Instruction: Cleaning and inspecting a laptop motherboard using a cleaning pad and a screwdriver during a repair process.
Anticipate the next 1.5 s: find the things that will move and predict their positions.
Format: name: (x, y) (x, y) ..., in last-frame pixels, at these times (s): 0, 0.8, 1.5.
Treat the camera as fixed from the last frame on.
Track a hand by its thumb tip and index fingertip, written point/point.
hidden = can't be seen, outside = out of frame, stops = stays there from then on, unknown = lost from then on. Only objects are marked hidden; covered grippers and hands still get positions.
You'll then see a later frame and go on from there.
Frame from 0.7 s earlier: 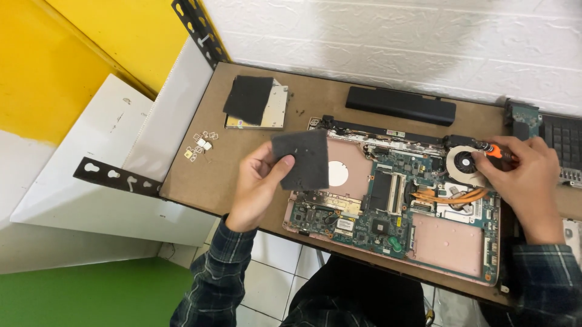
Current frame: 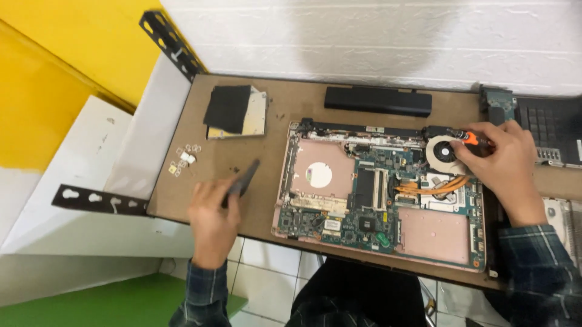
dark gray cleaning pad: (242, 181) (249, 149) (196, 111)
left hand: (234, 190)/(237, 179) (242, 158)/(242, 150) (185, 120)/(169, 109)

